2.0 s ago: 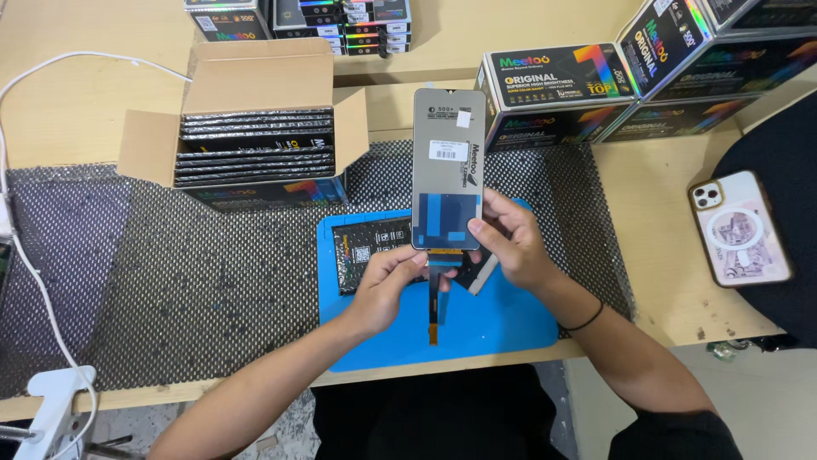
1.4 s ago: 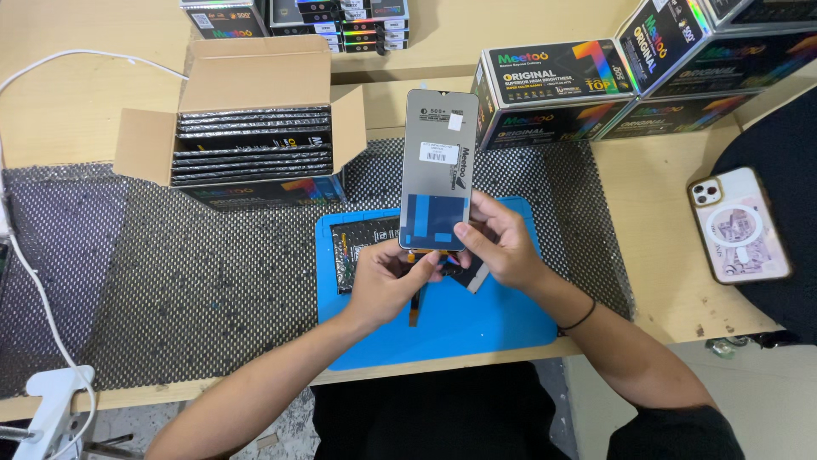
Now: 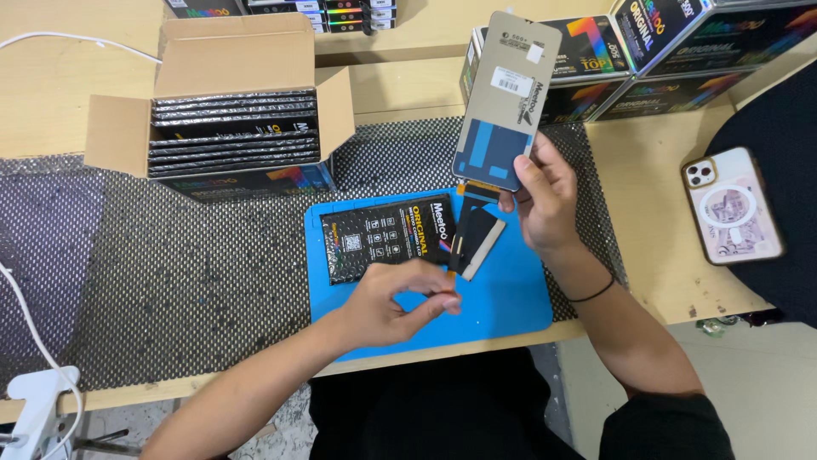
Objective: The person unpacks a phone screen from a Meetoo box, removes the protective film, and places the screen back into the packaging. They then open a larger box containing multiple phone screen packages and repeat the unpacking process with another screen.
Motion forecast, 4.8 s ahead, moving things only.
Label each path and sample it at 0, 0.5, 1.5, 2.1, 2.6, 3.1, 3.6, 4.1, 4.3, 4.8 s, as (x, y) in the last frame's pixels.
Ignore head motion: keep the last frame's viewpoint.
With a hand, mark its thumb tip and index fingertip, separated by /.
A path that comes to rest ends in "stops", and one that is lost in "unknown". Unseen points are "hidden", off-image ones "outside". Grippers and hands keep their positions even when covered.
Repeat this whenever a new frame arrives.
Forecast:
phone screen: (507, 102) (437, 146) (416, 188) (407, 240) (399, 228) (377, 205) (446, 184) (433, 177) (395, 154) (373, 144)
clear printed protective film: hidden hidden hidden hidden hidden (377, 205) (446, 184) (420, 205) (400, 225) (459, 217)
left hand: (460, 302)/(461, 287) (451, 314)/(444, 301) (419, 259)/(438, 250) (420, 264)/(421, 259) (407, 262)/(403, 252) (310, 212)/(327, 210) (417, 242)/(406, 213) (422, 240)/(408, 214) (404, 222)/(382, 192) (401, 220)/(367, 186)
right hand: (520, 156)/(511, 123) (462, 199)/(450, 168) (448, 222)/(425, 193) (446, 241)/(417, 256) (435, 246)/(409, 213) (431, 228)/(424, 214) (513, 145)/(510, 139) (429, 230)/(429, 232) (427, 270)/(426, 268) (549, 213)/(549, 215)

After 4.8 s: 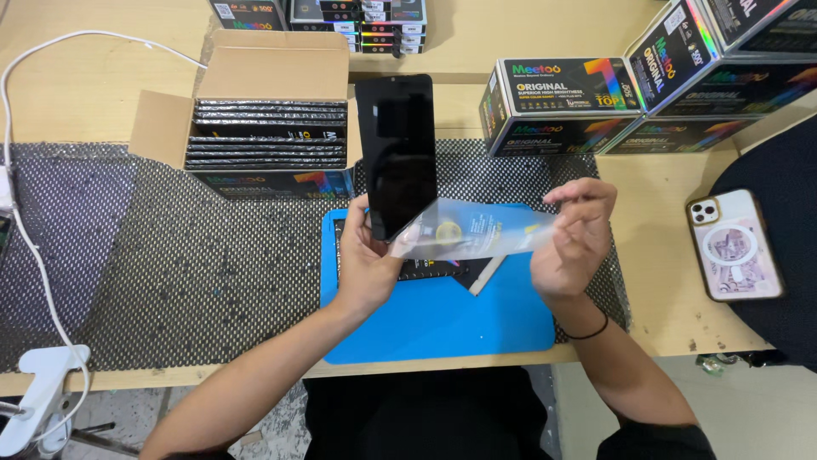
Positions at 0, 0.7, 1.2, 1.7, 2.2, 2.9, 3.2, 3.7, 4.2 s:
phone screen: (398, 156) (419, 161) (417, 161) (413, 161) (409, 158) (405, 146) (404, 143) (389, 144) (400, 145)
clear printed protective film: (475, 230) (474, 235) (469, 233) (465, 232) (464, 229) (396, 294) (395, 290) (410, 255) (471, 220)
left hand: (418, 230)/(389, 194) (425, 241)/(399, 195) (424, 236)/(399, 193) (423, 237)/(398, 193) (423, 236)/(395, 193) (414, 235)/(396, 189) (407, 235)/(390, 189) (403, 220)/(371, 178) (412, 230)/(374, 170)
right hand: (561, 232)/(561, 235) (561, 223)/(560, 225) (553, 218)/(553, 221) (548, 220)/(549, 223) (546, 222)/(545, 223) (396, 363)/(391, 362) (393, 364)/(389, 359) (443, 303)/(448, 301) (571, 207)/(564, 209)

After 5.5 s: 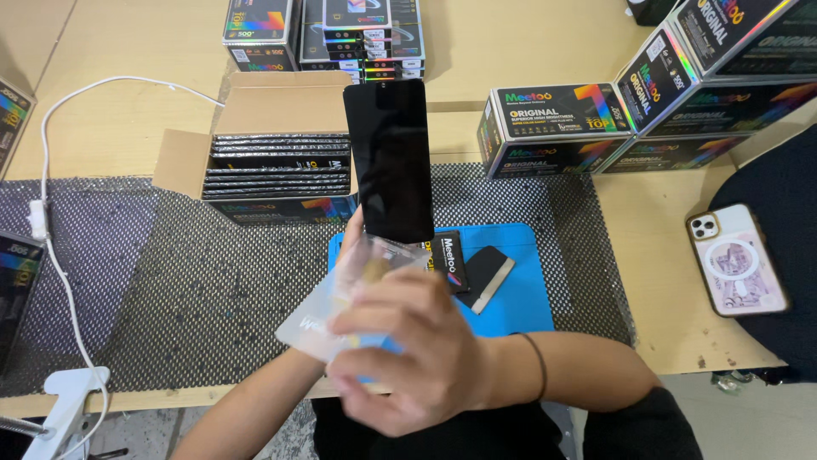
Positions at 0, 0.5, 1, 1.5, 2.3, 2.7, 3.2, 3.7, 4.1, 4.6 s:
phone screen: (391, 160) (438, 187) (440, 195) (434, 192) (474, 201) (439, 244) (425, 271) (423, 288) stops
clear printed protective film: (345, 296) (439, 193) (440, 195) (434, 192) (474, 201) (439, 244) (425, 271) (423, 288) stops
black Meetoo screen sleeve: (443, 262) (443, 262) (443, 262) (443, 262) (409, 284) (410, 304) (415, 308) (414, 325) stops
black squeegee with white edge: (485, 277) (485, 277) (485, 277) (485, 277) (485, 277) (485, 277) (485, 277) (459, 281) (433, 301) (413, 342)
left hand: (375, 231)/(368, 202) (412, 258)/(411, 218) (414, 260)/(413, 220) (405, 250)/(413, 214) (414, 274)/(405, 242) (398, 266)/(394, 256) (413, 270)/(397, 254) (419, 235)/(422, 220) (437, 236)/(433, 228) (441, 238)/(435, 236)
right hand: (338, 373)/(341, 366) (474, 133)/(473, 136) (515, 113)/(514, 121) (465, 224)/(476, 187) (488, 198)/(522, 142) (451, 244)/(467, 175) (435, 280)/(433, 204) (487, 301)/(474, 257) (476, 308)/(464, 307) (441, 364)/(420, 350)

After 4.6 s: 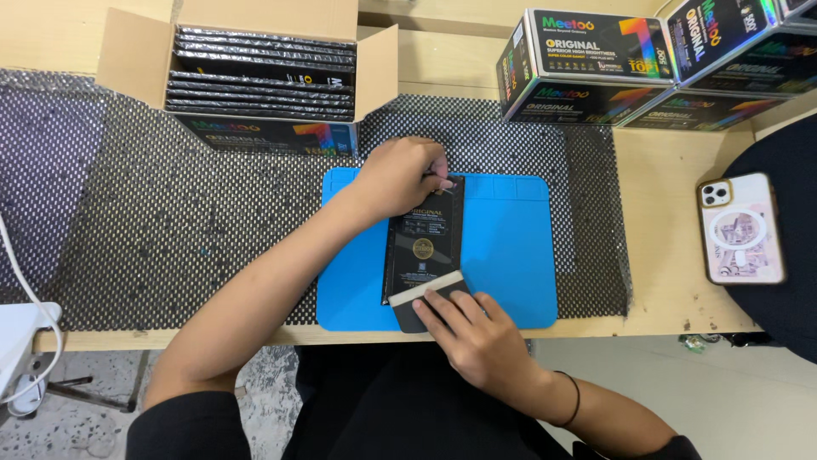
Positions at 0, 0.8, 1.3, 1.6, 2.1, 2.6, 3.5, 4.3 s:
phone screen: (425, 239) (425, 240) (423, 243) (423, 241) (421, 241) (421, 239) (425, 232) (525, 107)
clear printed protective film: (425, 239) (425, 240) (423, 243) (423, 241) (421, 241) (421, 239) (425, 232) (525, 107)
black Meetoo screen sleeve: (416, 275) (416, 275) (416, 275) (416, 275) (416, 275) (416, 275) (416, 275) (425, 245)
black squeegee with white edge: (429, 300) (429, 299) (417, 235) (419, 189) (429, 226) (421, 271) (482, 234) (482, 234)
left hand: (445, 183)/(439, 180) (460, 172)/(448, 169) (412, 168)/(415, 155) (398, 167)/(414, 149) (415, 191)/(410, 175) (416, 191)/(409, 175) (414, 177)/(417, 163) (438, 230)/(422, 184)
right hand: (440, 318)/(418, 302) (433, 315)/(415, 300) (433, 241)/(417, 236) (441, 195)/(424, 190) (415, 228)/(422, 205) (406, 272)/(414, 256) (472, 191)/(484, 172) (587, 93)/(598, 72)

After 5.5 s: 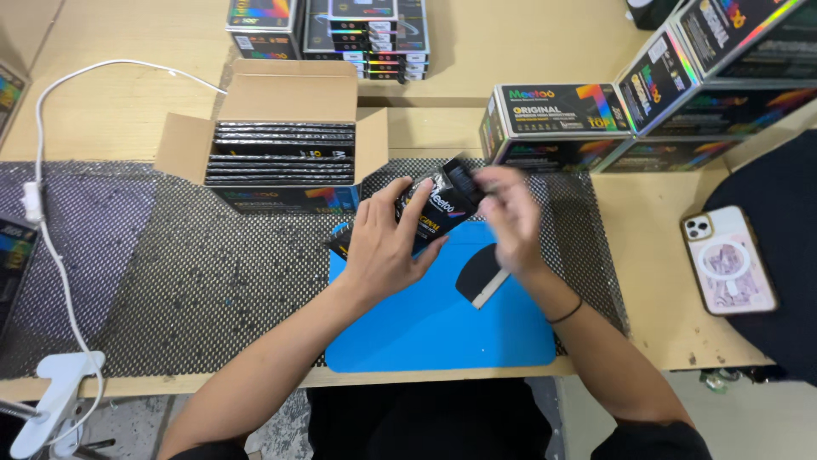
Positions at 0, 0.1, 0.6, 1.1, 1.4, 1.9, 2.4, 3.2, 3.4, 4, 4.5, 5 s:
black Meetoo screen sleeve: (408, 215) (401, 217) (351, 235) (246, 134) (250, 134) (295, 157) hidden hidden hidden hidden hidden hidden
Meetoo box of packaged screens: (283, 162) (283, 162) (283, 162) (283, 162) (292, 171) (281, 166) (281, 166) (410, 217) stops
left hand: (442, 235)/(430, 182) (439, 230)/(425, 178) (371, 223)/(371, 200) (253, 132)/(254, 110) (259, 130)/(258, 115) (303, 162)/(293, 152) (291, 210)/(287, 164) (249, 135)/(276, 125) (295, 178)/(310, 165) (362, 193)/(356, 187) (364, 263)/(372, 215) (384, 249)/(382, 235)
right hand: (485, 199)/(482, 172) (457, 219)/(456, 188) (473, 221)/(467, 189) (417, 184)/(415, 164) (379, 204)/(390, 136) (312, 206)/(319, 140) (330, 207)/(333, 153) (499, 247)/(481, 170) (527, 208)/(494, 154) (457, 208)/(473, 183) (460, 241)/(466, 224) (458, 245)/(464, 239)

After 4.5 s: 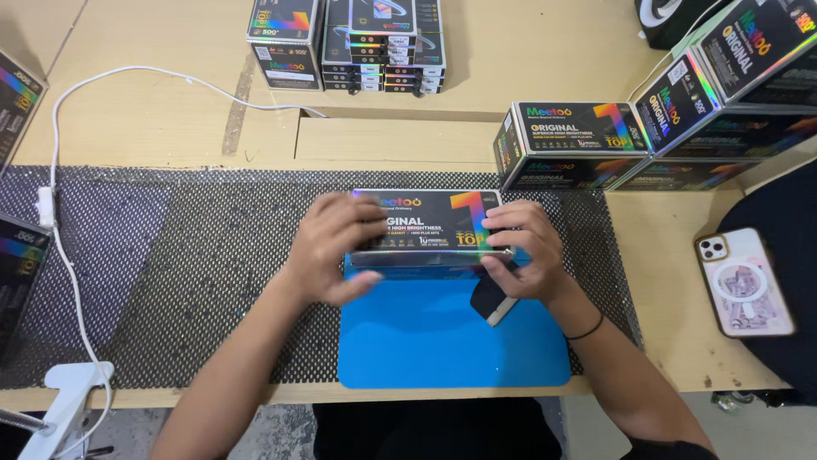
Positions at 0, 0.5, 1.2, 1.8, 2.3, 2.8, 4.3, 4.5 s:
black squeegee with white edge: (493, 298) (493, 298) (493, 298) (498, 291) (504, 282) (496, 296) hidden (478, 284)
Meetoo box of packaged screens: (428, 233) (427, 232) (428, 233) (520, 114) (627, 90) (620, 88) stops
black Meetoo box with rainbow print: (285, 36) (285, 36) (285, 36) (285, 36) (285, 36) (285, 36) (254, 4) outside
left hand: (383, 281)/(391, 231) (404, 267)/(402, 252) (379, 287)/(374, 197) (466, 173)/(452, 87) (579, 117)/(569, 40) (543, 150)/(533, 113) (287, 44)/(223, 2) (289, 70)/(210, 14)
right hand: (479, 259)/(486, 242) (478, 263)/(483, 257) (477, 269)/(481, 252) (517, 290)/(509, 282) (522, 283)/(512, 278) (517, 268)/(510, 260) (456, 261)/(468, 273) (458, 294)/(446, 275)

